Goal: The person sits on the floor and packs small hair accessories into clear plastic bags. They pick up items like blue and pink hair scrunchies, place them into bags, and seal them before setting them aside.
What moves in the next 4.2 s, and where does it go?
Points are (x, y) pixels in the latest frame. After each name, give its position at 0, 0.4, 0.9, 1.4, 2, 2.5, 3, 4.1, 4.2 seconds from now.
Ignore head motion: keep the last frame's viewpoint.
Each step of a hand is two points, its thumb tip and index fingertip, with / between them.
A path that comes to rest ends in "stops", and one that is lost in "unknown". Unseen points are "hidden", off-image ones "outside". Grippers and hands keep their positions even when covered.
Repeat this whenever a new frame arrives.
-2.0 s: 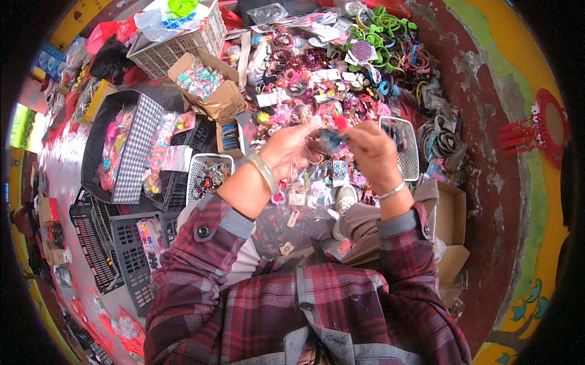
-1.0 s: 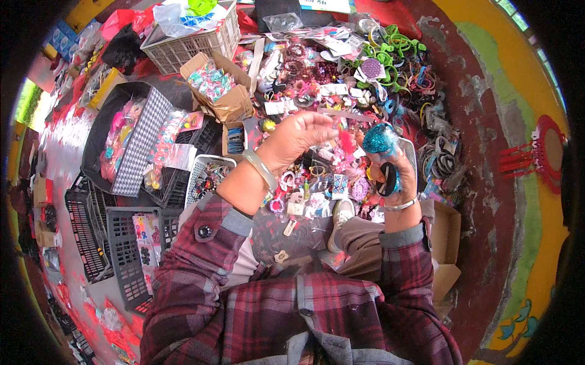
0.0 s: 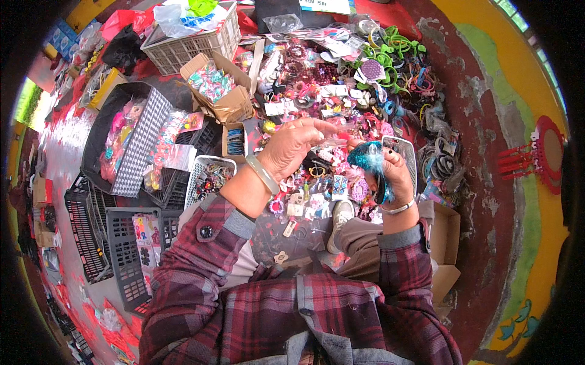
teal sequin hair accessory: (367, 156) (376, 151) (371, 153) (372, 153) (363, 148) (342, 155) (338, 162) (344, 164) (344, 164)
clear plastic bag: (334, 151) (339, 146) (341, 154) (343, 156) (332, 153) (333, 161) stops
left hand: (322, 132)/(334, 128) (328, 132)/(334, 129) (328, 148)/(334, 141) (332, 146)/(334, 144) (323, 140)/(321, 140) (324, 150)/(328, 145) (327, 156)/(331, 150) (334, 167)/(337, 158) (334, 168)/(337, 159)
right hand: (380, 158)/(364, 154) (389, 156)/(369, 148) (381, 157)/(372, 157) (384, 155)/(369, 155) (376, 155)/(371, 153) (359, 157)/(358, 147) (355, 164)/(355, 159) stops

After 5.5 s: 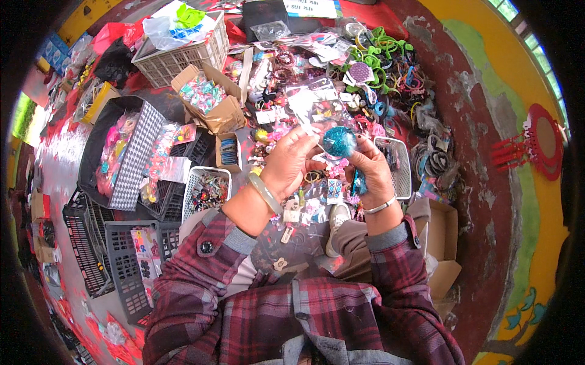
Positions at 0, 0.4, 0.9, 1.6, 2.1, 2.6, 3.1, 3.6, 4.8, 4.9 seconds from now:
teal sequin hair accessory: (339, 142) (337, 142) (342, 142) (347, 140) (345, 140) (350, 138) (339, 147) (328, 150) stops
clear plastic bag: (315, 109) (326, 117) (321, 118) (318, 128) (317, 127) (328, 127) (324, 136) (317, 141) (312, 147) (310, 147)
left hand: (314, 131)/(325, 129) (319, 137)/(322, 139) (322, 142)/(322, 138) (330, 155)/(333, 150) (331, 156)/(337, 151) (326, 148)/(325, 157) (327, 149)/(322, 146) (317, 155)/(314, 151) (330, 171)/(327, 170) (330, 172)/(328, 171)
right hand: (350, 153)/(350, 135) (344, 156)/(349, 133) (350, 155)/(350, 138) (360, 146)/(353, 147) (349, 151)/(349, 147) (353, 153)/(357, 148) (345, 157)/(349, 154) (340, 162)/(345, 157) (334, 166)/(341, 169) (334, 166)/(342, 169)

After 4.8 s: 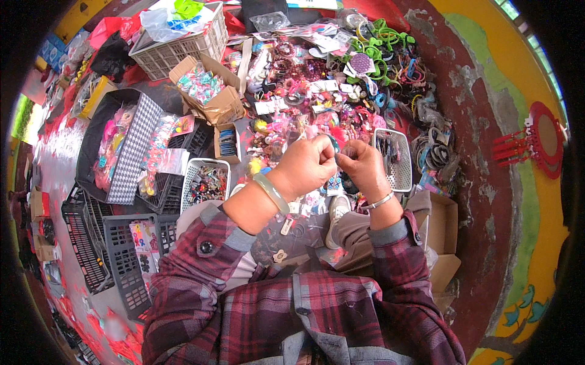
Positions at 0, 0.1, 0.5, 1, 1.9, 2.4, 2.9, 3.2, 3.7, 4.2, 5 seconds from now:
teal sequin hair accessory: (330, 143) (328, 142) (325, 144) (340, 169) (332, 197) (324, 146) (324, 148) (329, 148) (330, 151) (328, 150) (328, 157)
clear plastic bag: (313, 137) (311, 137) (326, 142) (335, 159) (337, 190) (324, 129) (327, 135) (332, 134) (335, 138) (331, 143) (331, 146)
teal sequin hair accessory: hidden hidden hidden hidden (378, 185) (358, 176) (357, 170) (360, 168) (362, 171) stops
left hand: (331, 161)/(328, 160) (332, 163)/(330, 161) (323, 147)/(321, 151) (314, 136)/(312, 145) (334, 192)/(343, 185) (310, 124)/(325, 128) (317, 128)/(330, 128) (318, 128)/(334, 130) (327, 133)/(337, 130) (317, 127)/(325, 129) (314, 123)/(324, 123)
right hand: (335, 156)/(343, 159) (336, 156)/(344, 160) (349, 150)/(350, 150) (358, 156)/(359, 160) (354, 156)/(350, 159) (343, 143)/(337, 143) (345, 138)/(343, 132) (353, 135)/(350, 134) (354, 139)/(351, 137) (353, 141)/(350, 139) (350, 142)/(349, 143)

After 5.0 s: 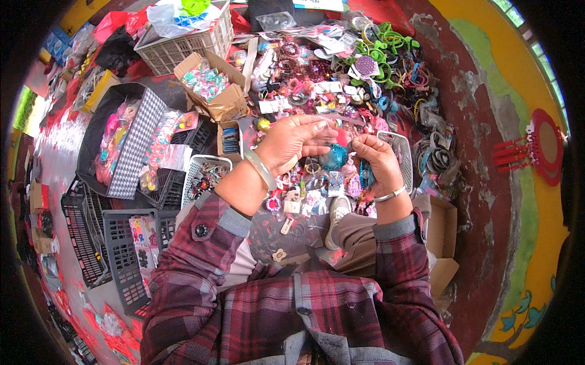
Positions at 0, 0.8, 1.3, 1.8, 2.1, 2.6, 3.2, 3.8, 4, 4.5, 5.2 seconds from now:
teal sequin hair accessory: (333, 157) (328, 161) (325, 163) (312, 134) (330, 150) (336, 165) (341, 170) (337, 164) (330, 161) (323, 179) (330, 178)
clear plastic bag: (335, 146) (330, 153) (327, 156) (307, 128) (332, 139) (337, 156) (341, 162) (339, 156) (333, 152) (327, 173) (332, 167)
teal sequin hair accessory: (366, 173) (364, 165) (363, 160) (383, 186) (373, 174) (367, 175) (369, 173) (374, 171) (371, 173) (371, 178) (371, 184)
left hand: (320, 123)/(330, 123) (329, 148)/(336, 147) (328, 143)/(336, 140) (288, 107)/(299, 109) (311, 120)/(322, 122) (322, 131)/(332, 133) (322, 132)/(335, 130) (327, 134)/(328, 132) (329, 137)/(333, 127) (332, 160)/(329, 160) (327, 143)/(324, 149)
right hand: (355, 143)/(353, 144) (339, 148)/(337, 141) (369, 131)/(368, 128) (369, 157)/(373, 160) (361, 143)/(360, 130) (355, 142)/(348, 145) (361, 142)/(356, 136) (373, 138)/(367, 134) (361, 140)/(358, 126) (337, 165)/(338, 164) (351, 157)/(348, 160)

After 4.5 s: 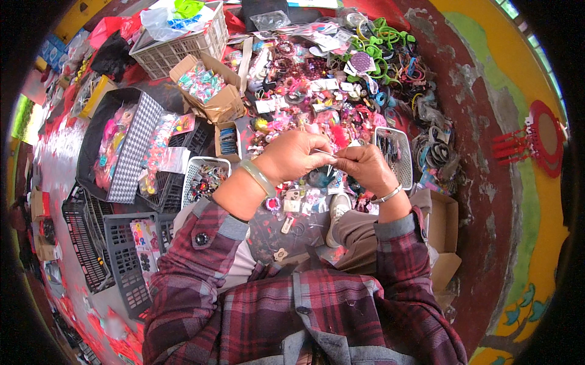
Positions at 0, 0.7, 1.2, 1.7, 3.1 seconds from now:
teal sequin hair accessory: (320, 177) (327, 176) (319, 117) (325, 115) (328, 126)
clear plastic bag: (324, 171) (328, 165) (317, 108) (323, 109) (323, 124)
left hand: (328, 158)/(325, 157) (322, 141)/(320, 147) (284, 96)/(288, 104) (287, 96)/(293, 103) (296, 101)/(313, 109)
right hand: (334, 162)/(335, 161) (348, 154)/(345, 157) (356, 144)/(337, 150) (348, 137)/(339, 138) (369, 128)/(359, 141)

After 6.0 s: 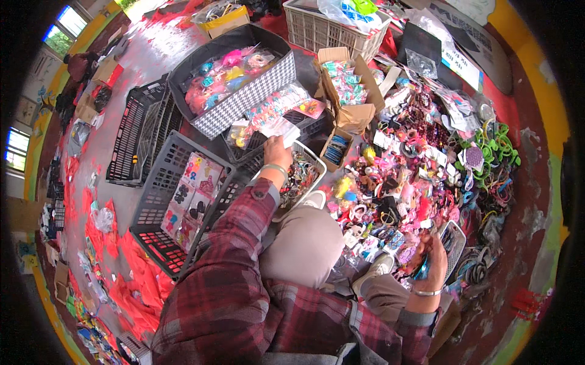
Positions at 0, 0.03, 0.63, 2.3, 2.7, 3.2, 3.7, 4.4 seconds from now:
teal sequin hair accessory: (420, 270) (421, 270) (418, 272) (412, 269) stops
left hand: (288, 146)/(283, 138) (287, 147)/(281, 137) (282, 143)/(281, 134) (278, 135)/(277, 135) (271, 133)/(269, 133) (275, 128)/(272, 130) (279, 132)/(277, 133) (280, 137)/(278, 136)
right hand: (440, 234)/(426, 240) (440, 235)/(427, 242) (434, 235)/(421, 242) (425, 232)/(413, 242) (423, 231)/(410, 241) (421, 232)/(409, 242) stops

